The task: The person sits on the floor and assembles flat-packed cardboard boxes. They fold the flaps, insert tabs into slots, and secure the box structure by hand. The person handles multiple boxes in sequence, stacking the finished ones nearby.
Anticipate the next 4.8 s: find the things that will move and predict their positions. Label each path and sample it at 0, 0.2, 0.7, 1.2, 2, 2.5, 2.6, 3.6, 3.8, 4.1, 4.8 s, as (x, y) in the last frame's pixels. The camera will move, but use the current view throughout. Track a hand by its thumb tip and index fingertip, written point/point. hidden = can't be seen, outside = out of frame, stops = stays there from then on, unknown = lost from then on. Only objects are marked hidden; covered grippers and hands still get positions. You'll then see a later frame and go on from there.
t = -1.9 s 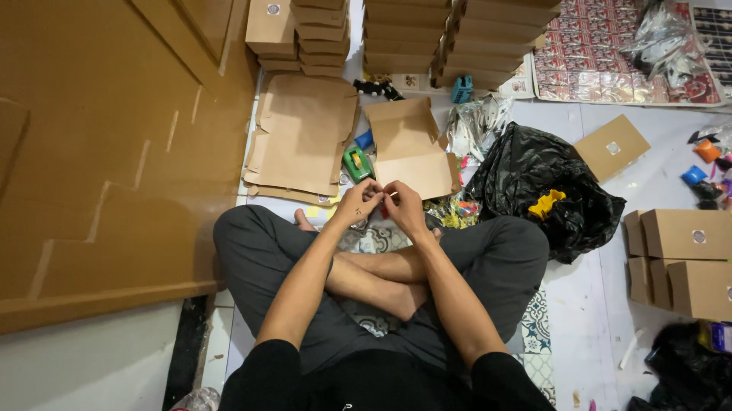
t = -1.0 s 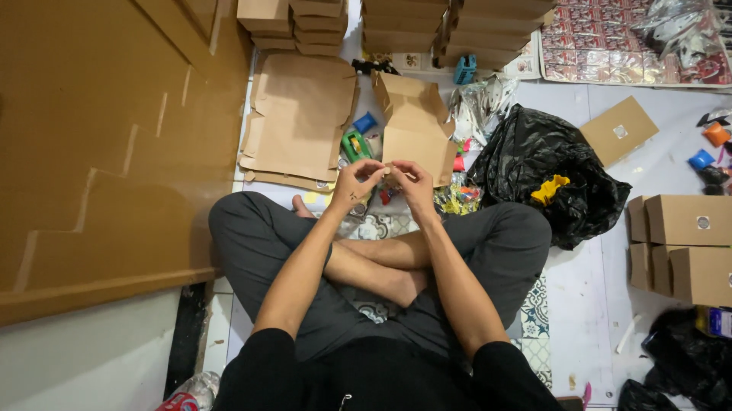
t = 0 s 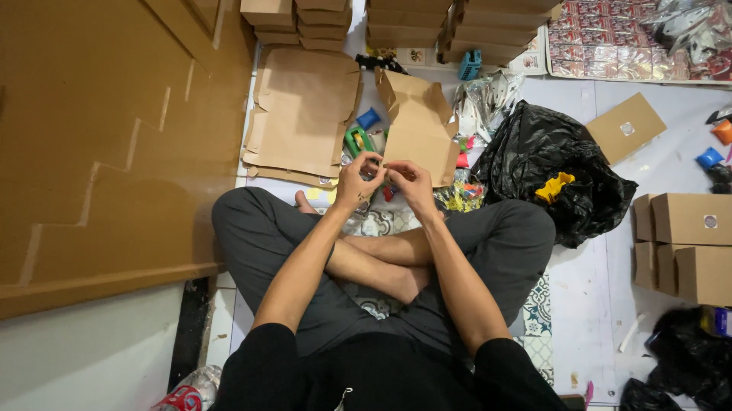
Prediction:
brown cardboard folding box: (417, 128) (417, 126) (413, 127) (414, 127) (387, 138) (387, 181) (391, 183) (392, 216) (395, 216) (394, 218) (386, 210)
left hand: (386, 171)/(382, 159) (385, 169)/(382, 157) (384, 170)/(381, 154) (383, 164)/(384, 155) (365, 124)/(373, 117) (403, 100)/(401, 86) (397, 106)/(391, 104) (416, 187)/(415, 186) (417, 187)/(414, 184) (410, 185)/(412, 184) (413, 185)/(408, 179)
right hand: (386, 170)/(386, 160) (388, 167)/(386, 159) (386, 166)/(389, 160) (389, 165)/(392, 158) (387, 134)/(380, 116) (416, 122)/(415, 113) (422, 127)/(424, 117) (424, 180)/(422, 181) (425, 180)/(423, 181) (417, 182)/(414, 181) (422, 182)/(423, 179)

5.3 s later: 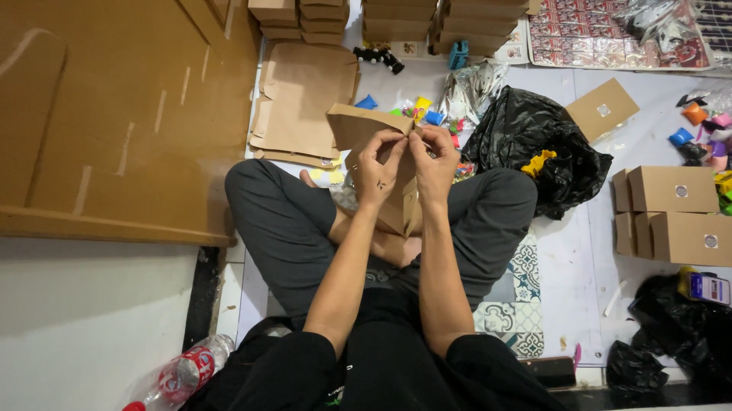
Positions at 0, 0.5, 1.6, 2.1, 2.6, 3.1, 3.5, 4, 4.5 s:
brown cardboard folding box: (377, 160) (369, 160) (368, 157) (369, 156) (371, 157) (370, 158) (374, 157) (390, 148) (390, 150)
left hand: (406, 139)/(404, 136) (406, 141)/(403, 135) (398, 136)/(396, 130) (400, 135)/(401, 132) (403, 136)/(404, 134) (401, 134)/(404, 137) (402, 136)/(405, 139) (422, 143)/(418, 137) (416, 138)/(412, 139)
right hand: (412, 134)/(415, 132) (411, 134)/(413, 131) (409, 137)/(414, 132) (412, 136)/(416, 132) (411, 136)/(414, 132) (414, 133)/(413, 128) (411, 137)/(418, 126) (423, 133)/(429, 123) (425, 135)/(426, 126)

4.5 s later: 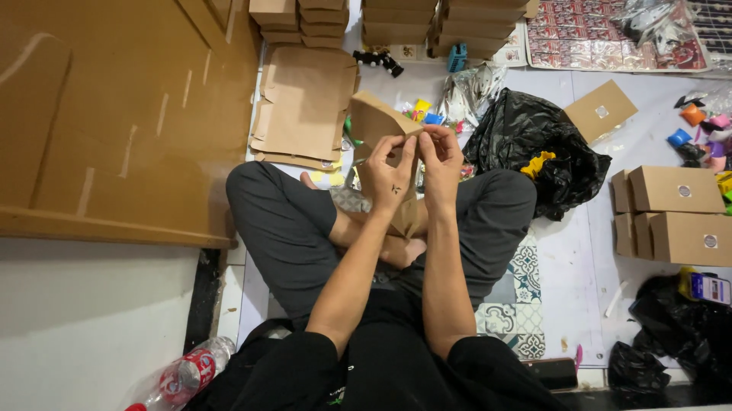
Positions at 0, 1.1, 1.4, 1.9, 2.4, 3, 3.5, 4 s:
brown cardboard folding box: (389, 151) (447, 118) (446, 111) (404, 117) (369, 109) (425, 126) (397, 120) (384, 116)
left hand: (415, 139)/(410, 141) (425, 155)/(403, 142) (345, 131)/(374, 147) (334, 145)/(324, 137) (366, 145)/(341, 130) (389, 168)/(392, 138) (392, 150)/(385, 154) (399, 156)/(399, 154)
right hand: (424, 136)/(424, 127) (463, 137)/(483, 119) (481, 138)/(478, 123) (494, 137)/(465, 130) (399, 158)/(396, 146) (431, 136)/(439, 130) (408, 141)/(416, 138) (414, 146)/(416, 141)

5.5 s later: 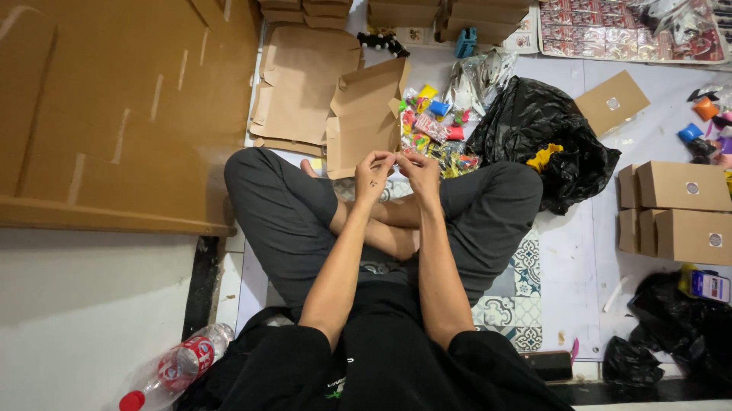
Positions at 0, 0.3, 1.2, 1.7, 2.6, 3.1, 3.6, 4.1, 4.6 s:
brown cardboard folding box: (366, 120) (367, 120) (361, 121) (358, 120) (390, 115) (401, 107) (381, 120) stops
left hand: (395, 156)/(393, 154) (392, 158)/(396, 153) (388, 156)/(390, 151) (398, 153)/(390, 155) (394, 152)/(391, 148) (357, 134)/(352, 129) (363, 142)/(360, 139) (382, 147)/(374, 151) (383, 153)/(375, 150)
right hand: (393, 155)/(397, 154) (399, 155)/(401, 155) (390, 157)/(393, 156) (394, 163)/(394, 157) (423, 140)/(426, 134) (455, 135)/(462, 122) (385, 154)/(386, 146) (394, 153)/(395, 148) (385, 154)/(388, 148)

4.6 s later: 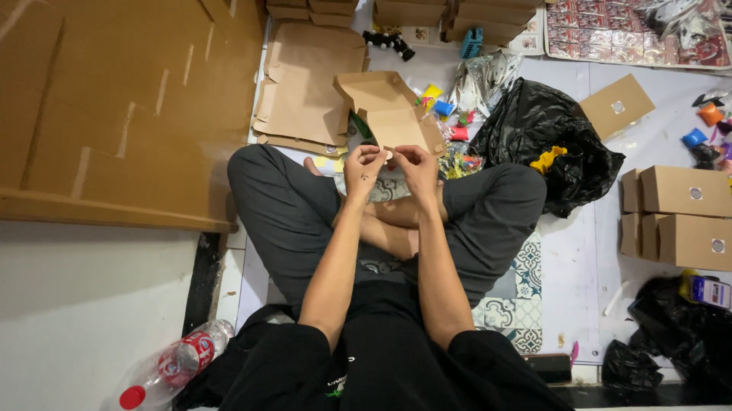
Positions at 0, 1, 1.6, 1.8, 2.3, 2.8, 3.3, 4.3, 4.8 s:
brown cardboard folding box: (389, 116) (394, 113) (398, 112) (408, 121) (397, 111) (394, 115) (387, 117) (393, 138) (389, 138)
left hand: (389, 153)/(380, 149) (391, 151)/(386, 150) (384, 146)/(380, 133) (384, 143)/(376, 130) (373, 140)/(362, 127) (374, 141)/(355, 128) (361, 160)/(347, 129) (352, 141)/(336, 118) (359, 151)/(340, 127)
right hand: (390, 153)/(393, 147) (390, 156)/(390, 146) (390, 154)/(390, 145) (390, 151)/(391, 141) (378, 148)/(378, 146) (373, 159)/(375, 160) (442, 130)/(457, 116) (439, 135)/(448, 127) (425, 147)/(443, 119)

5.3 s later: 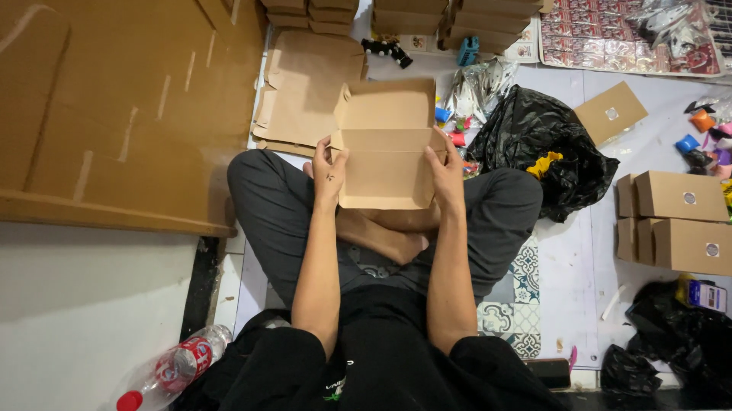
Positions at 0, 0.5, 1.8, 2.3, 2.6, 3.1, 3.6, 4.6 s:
brown cardboard folding box: (387, 144) (388, 148) (386, 153) (388, 151) (390, 139) (371, 127) (359, 126) (363, 127)
left hand: (347, 150)/(337, 136) (345, 145)/(347, 139) (351, 144)/(345, 133) (348, 146)/(339, 134) (366, 145)/(366, 143) (409, 158)/(409, 148) (399, 144)/(397, 135) (401, 152)/(400, 146)
right hand: (426, 147)/(437, 126) (433, 141)/(432, 135) (423, 146)/(425, 144) (420, 150)/(429, 138) (423, 147)/(435, 139) (415, 142)/(416, 141) (402, 143)/(404, 140) (404, 145)/(406, 145)

